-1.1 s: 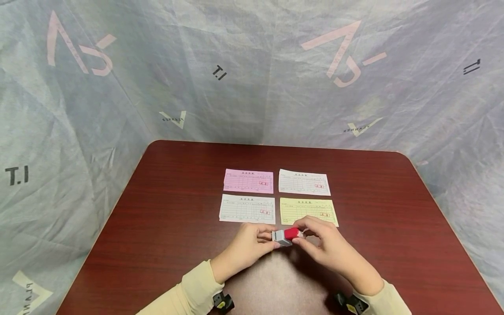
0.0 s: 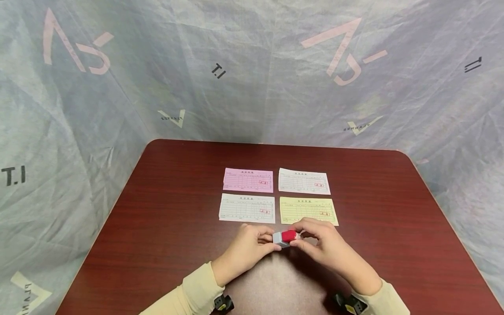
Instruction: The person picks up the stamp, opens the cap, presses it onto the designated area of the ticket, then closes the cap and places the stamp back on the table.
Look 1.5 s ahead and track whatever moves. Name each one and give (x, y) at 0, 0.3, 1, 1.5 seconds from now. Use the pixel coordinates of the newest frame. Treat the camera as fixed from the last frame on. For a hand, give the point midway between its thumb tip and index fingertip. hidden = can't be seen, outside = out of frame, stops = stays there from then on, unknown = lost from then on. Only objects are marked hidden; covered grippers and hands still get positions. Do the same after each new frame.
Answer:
left hand: (282, 244) (280, 245) (269, 241) unknown

